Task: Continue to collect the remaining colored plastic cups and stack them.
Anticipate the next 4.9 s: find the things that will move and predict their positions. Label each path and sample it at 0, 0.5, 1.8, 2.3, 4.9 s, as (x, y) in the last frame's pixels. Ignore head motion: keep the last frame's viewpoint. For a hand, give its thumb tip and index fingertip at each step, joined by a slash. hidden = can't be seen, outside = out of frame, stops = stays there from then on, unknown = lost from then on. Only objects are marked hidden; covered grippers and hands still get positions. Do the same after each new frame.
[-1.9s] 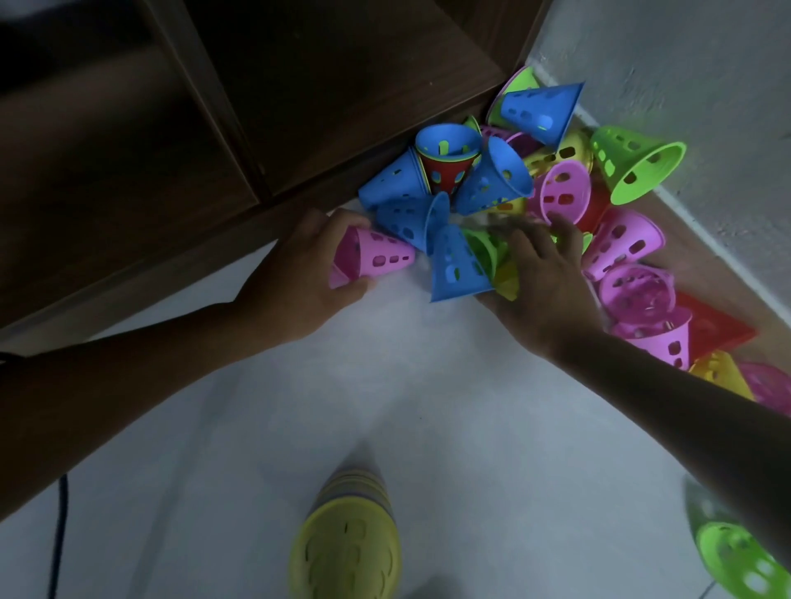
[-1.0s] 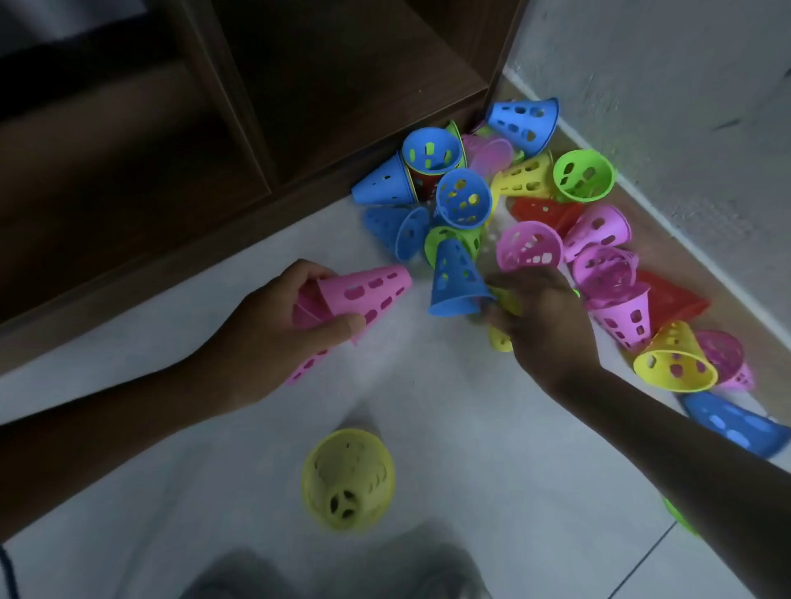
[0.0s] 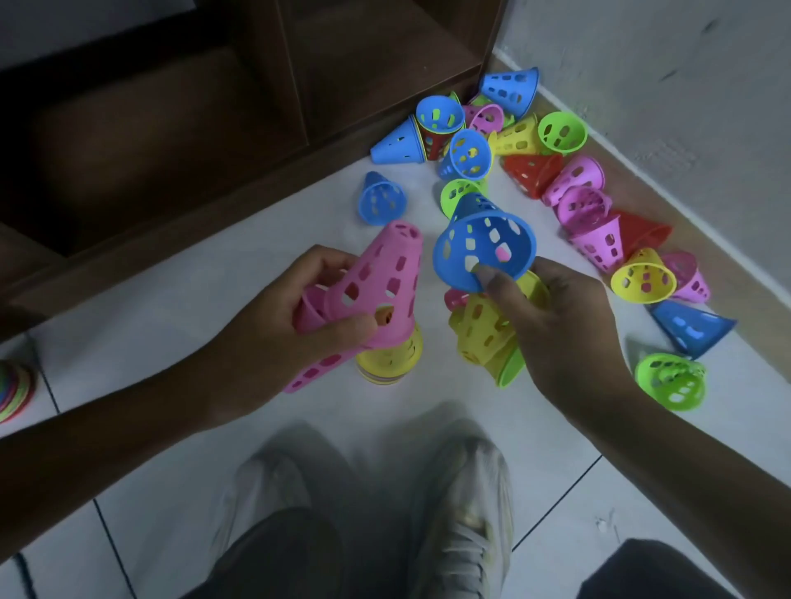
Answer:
pink plastic cup: (381, 284) (383, 329) hidden hidden hidden
pink plastic cup: (316, 340) (316, 332) (391, 316) (383, 339) hidden
blue plastic cup: (483, 243) (444, 273) (479, 274) (451, 255) (378, 343)
nested yellow and green cups: (492, 346) (468, 359) (492, 364) (474, 341) (415, 289)
yellow plastic cup: (525, 294) (499, 315) (520, 321) (516, 306) hidden
pink plastic cup: (456, 299) hidden (461, 320) (513, 244) hidden
left hand: (370, 329)/(371, 278) (364, 394)/(350, 269) (405, 367)/(425, 233) (400, 258)/(411, 256) (391, 256)/(389, 237)
right hand: (486, 268)/(479, 290) (459, 296)/(457, 293) (489, 297)/(483, 294) (468, 291)/(480, 281) unknown

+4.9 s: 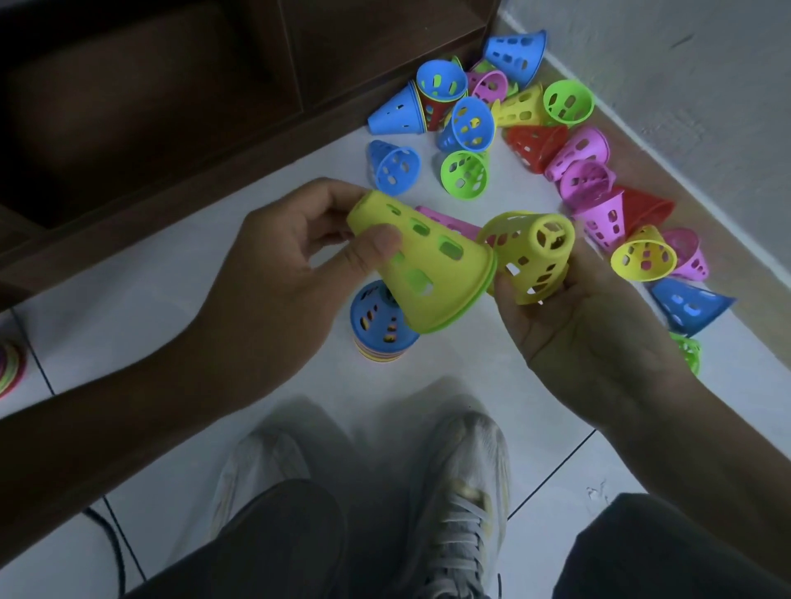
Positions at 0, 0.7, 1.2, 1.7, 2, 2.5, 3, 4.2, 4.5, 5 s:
nested yellow and green cups: (424, 262) (388, 313) (387, 310) (387, 310) hidden hidden hidden hidden hidden hidden
yellow plastic cup: hidden (495, 287) (461, 270) (390, 260) (387, 310) (385, 321) (385, 321) hidden hidden hidden
pink plastic cup: hidden (431, 279) (445, 262) (462, 244) (448, 235) (420, 219) (394, 299) (386, 317) stops
blue plastic cup: (392, 167) (392, 167) (392, 167) (392, 167) (392, 167) (392, 167) (392, 167) (392, 167) (435, 63) (434, 60)
left hand: (398, 227)/(395, 208) (415, 322)/(405, 270) (438, 281)/(436, 236) (374, 255)/(358, 227) (400, 315)/(392, 275) (418, 244)/(400, 189) (397, 313)/(386, 268) (409, 167)/(405, 112) (410, 166)/(414, 100) (410, 146)/(414, 118)

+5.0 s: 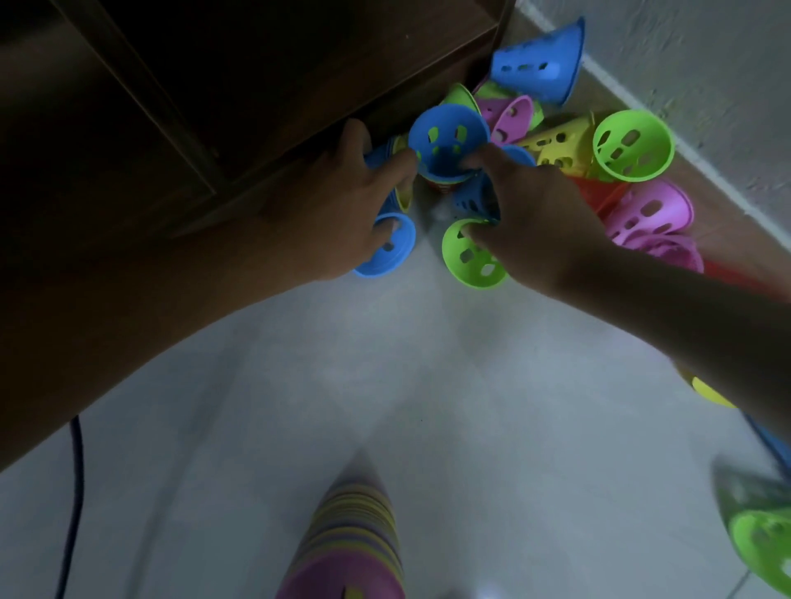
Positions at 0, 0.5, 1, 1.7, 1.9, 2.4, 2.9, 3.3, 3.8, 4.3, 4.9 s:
blue plastic cup: (384, 242) (352, 267) (286, 593) hidden hidden hidden hidden hidden hidden hidden outside
nested blue and yellow cups: (391, 170) (365, 176) (338, 242) (126, 179) (211, 158) (366, 315) (459, 313) (445, 335) (408, 475) (393, 559) outside
nested red, green and blue cups: (447, 144) (475, 211) (512, 304) (576, 540) (512, 535) (491, 556) (467, 585) (462, 510) (483, 551) outside (470, 577)
green plastic cup: (475, 253) (487, 301) (509, 404) outside outside outside outside (499, 589) outside outside outside
blue plastic cup: (482, 191) (536, 243) (581, 373) outside outside outside outside outside outside outside outside
left hand: (389, 223)/(393, 182) (346, 221)/(340, 197) (341, 312)/(321, 298) (182, 490)/(89, 496) unknown
right hand: (465, 222)/(463, 153) (495, 273)/(498, 225) (518, 393)/(545, 344) outside outside outside outside outside/(539, 538) outside/(552, 569) outside/(574, 591) outside/(538, 590)

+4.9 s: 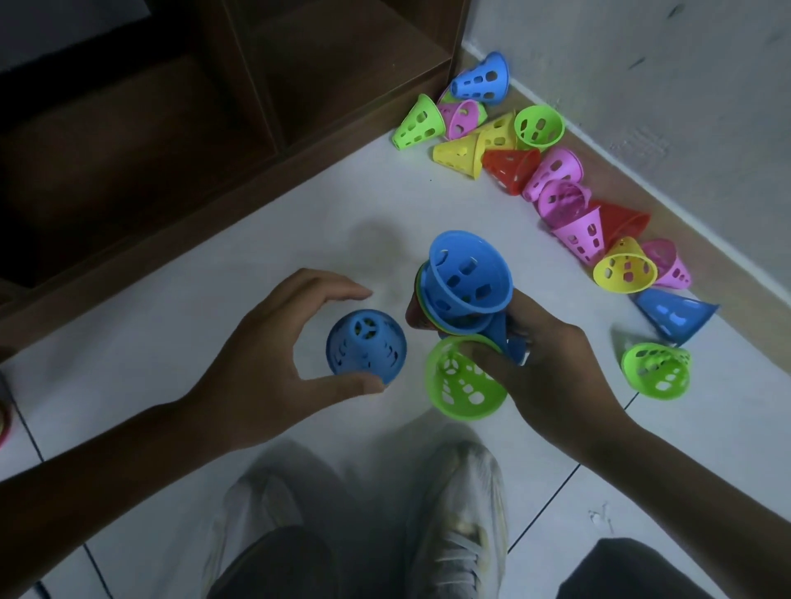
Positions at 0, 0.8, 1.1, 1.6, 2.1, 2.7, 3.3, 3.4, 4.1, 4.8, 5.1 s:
blue plastic cup: (468, 274) (450, 220) (417, 240) (322, 311) (356, 351) (365, 395) (365, 395) (365, 395) hidden hidden hidden
nested red, green and blue cups: (435, 304) (434, 305) (459, 308) (467, 327) (477, 349) (459, 345) (364, 258) (331, 252) (361, 361) (364, 394) (364, 394)
green plastic cup: (466, 377) (454, 377) (466, 384) (478, 420) (483, 448) (470, 459) (483, 461) (482, 462) (476, 439) (459, 447) (424, 420)
blue plastic cup: (504, 337) (496, 328) (509, 337) (522, 368) (528, 391) (523, 385) (499, 359) (497, 362) (490, 360) (495, 366) (515, 382)
left hand: (379, 383)/(373, 296) (473, 274)/(442, 192) (449, 295)/(386, 161) (367, 346)/(330, 238) (367, 380)/(357, 294) (456, 401)/(445, 260) (406, 318)/(373, 186) (387, 321)/(355, 180) (348, 390)/(408, 261) (481, 487)/(457, 364) (461, 486)/(419, 345)
right hand: (468, 354)/(468, 305) (456, 346)/(460, 302) (467, 357)/(472, 316) (478, 385)/(490, 344) (482, 406)/(495, 363) (471, 406)/(481, 360) (493, 410)/(514, 302) (492, 412)/(510, 308) (483, 392)/(507, 313) (471, 401)/(501, 331) (553, 379)/(521, 324)

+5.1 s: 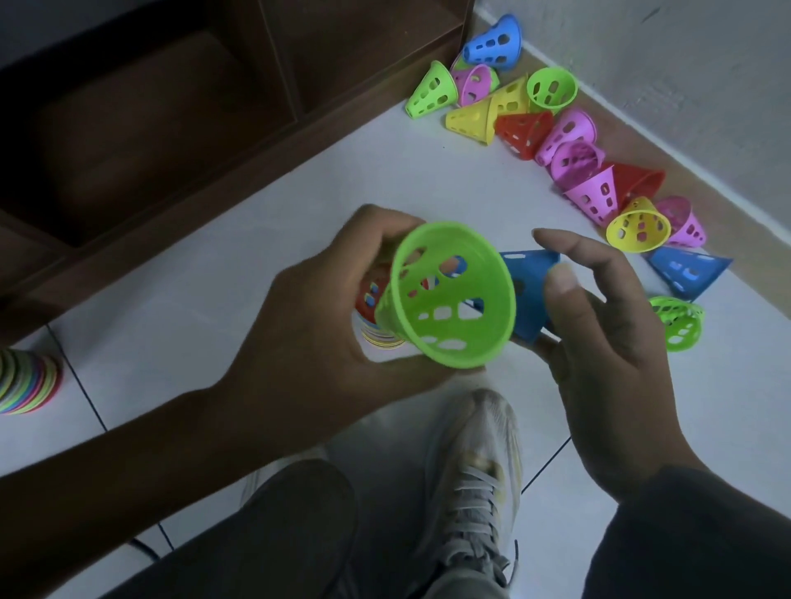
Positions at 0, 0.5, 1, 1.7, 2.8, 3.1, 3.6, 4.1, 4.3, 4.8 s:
green plastic cup: (449, 295) (333, 232) (384, 258) (368, 315) hidden hidden hidden hidden hidden hidden
blue plastic cup: (528, 293) (531, 275) (471, 259) (394, 266) (391, 291) stops
yellow plastic cup: (638, 226) (638, 226) (638, 226) (638, 226) (638, 226) (638, 226) (638, 226) (638, 226) (638, 226) (652, 209)
pink plastic cup: (595, 195) (595, 195) (595, 195) (595, 195) (595, 195) (595, 195) (595, 195) (595, 195) (595, 195) (613, 230)
green plastic cup: (676, 322) (676, 322) (676, 322) (676, 322) (676, 322) (676, 322) (676, 322) (676, 322) (676, 322) (659, 306)
blue plastic cup: (687, 270) (687, 270) (687, 270) (687, 270) (687, 270) (687, 270) (687, 270) (687, 270) (687, 270) (667, 253)
left hand: (480, 369)/(441, 250) (387, 292)/(346, 192) (408, 309)/(386, 247) (407, 288)/(402, 203) unknown
right hand: (563, 278)/(534, 244) (595, 251)/(559, 228) (503, 197)/(475, 216) (424, 221)/(406, 246) unknown

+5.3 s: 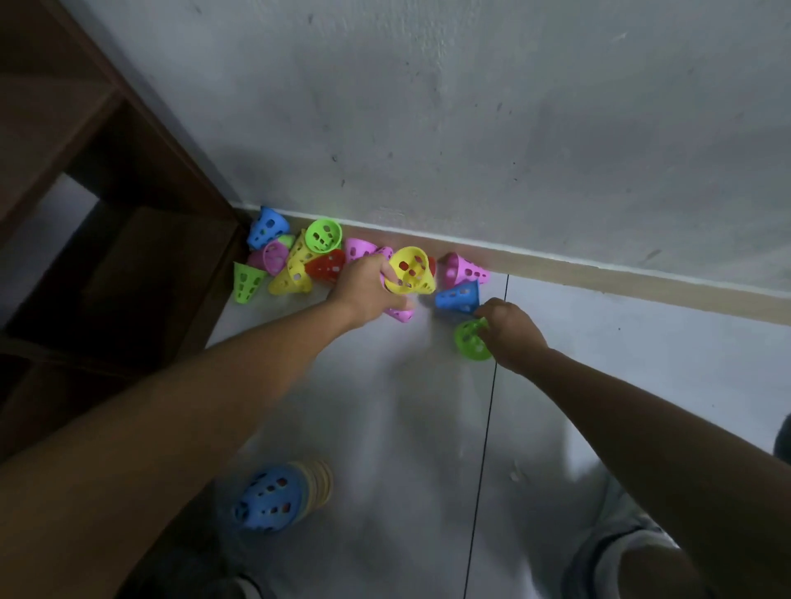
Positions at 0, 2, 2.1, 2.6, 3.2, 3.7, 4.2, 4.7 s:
yellow plastic cup: (409, 270) (211, 546) (218, 536) (207, 593) (207, 593) hidden hidden hidden
pink plastic cup: (398, 310) (157, 550) (163, 538) (179, 496) (237, 506) (242, 532) stops
green plastic cup: (472, 338) (362, 464) (367, 456) (352, 438) (345, 436) (319, 413) (262, 391) (209, 475)
blue plastic cup: (459, 298) (333, 405) (338, 401) (328, 391) (325, 394) (296, 395) (316, 398) (314, 376)
left hand: (411, 307)/(393, 284) (246, 529)/(189, 538) (264, 519)/(200, 529) (229, 533)/(229, 482) (277, 473)/(272, 450) (277, 494)/(293, 395) (259, 448)/(266, 379) (203, 516)/(182, 468)
right hand: (484, 328)/(479, 321) (351, 438)/(352, 444) (353, 431)/(357, 436) (334, 416)/(343, 410) (328, 416)/(342, 411) (318, 397)/(327, 395) (275, 346)/(299, 384) (326, 394)/(314, 388)

